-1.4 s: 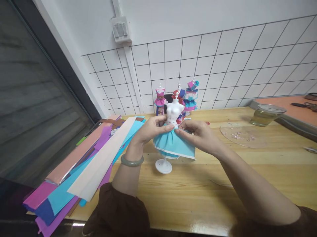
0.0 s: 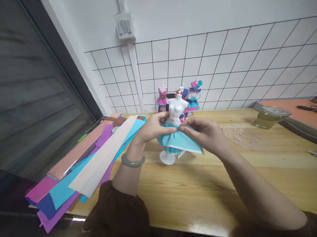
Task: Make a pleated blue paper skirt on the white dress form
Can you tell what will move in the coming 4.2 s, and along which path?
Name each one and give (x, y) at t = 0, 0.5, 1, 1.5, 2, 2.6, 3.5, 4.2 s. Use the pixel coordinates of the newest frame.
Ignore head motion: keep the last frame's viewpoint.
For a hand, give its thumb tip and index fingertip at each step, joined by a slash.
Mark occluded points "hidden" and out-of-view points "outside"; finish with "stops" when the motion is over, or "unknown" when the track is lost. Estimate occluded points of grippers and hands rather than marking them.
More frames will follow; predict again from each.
white dress form: (174, 121) (176, 122) (174, 122) (166, 121) (163, 120) (170, 123) (176, 126) (175, 126)
light blue crepe paper skirt piece: (180, 140) (180, 139) (183, 139) (169, 131) (166, 131) (173, 146) (181, 146) (180, 144)
left hand: (179, 131)/(180, 118) (181, 130)/(181, 118) (181, 125)/(179, 118) (174, 116)/(171, 115) (169, 115)/(168, 116) (176, 130)/(178, 123) (178, 132)/(183, 120) (178, 133)/(181, 116)
right hand: (180, 128)/(180, 129) (181, 126)/(185, 125) (184, 124)/(182, 123) (179, 134)/(172, 128) (176, 143)/(170, 144) (181, 126)/(182, 135) (180, 134)/(183, 138) (179, 133)/(182, 135)

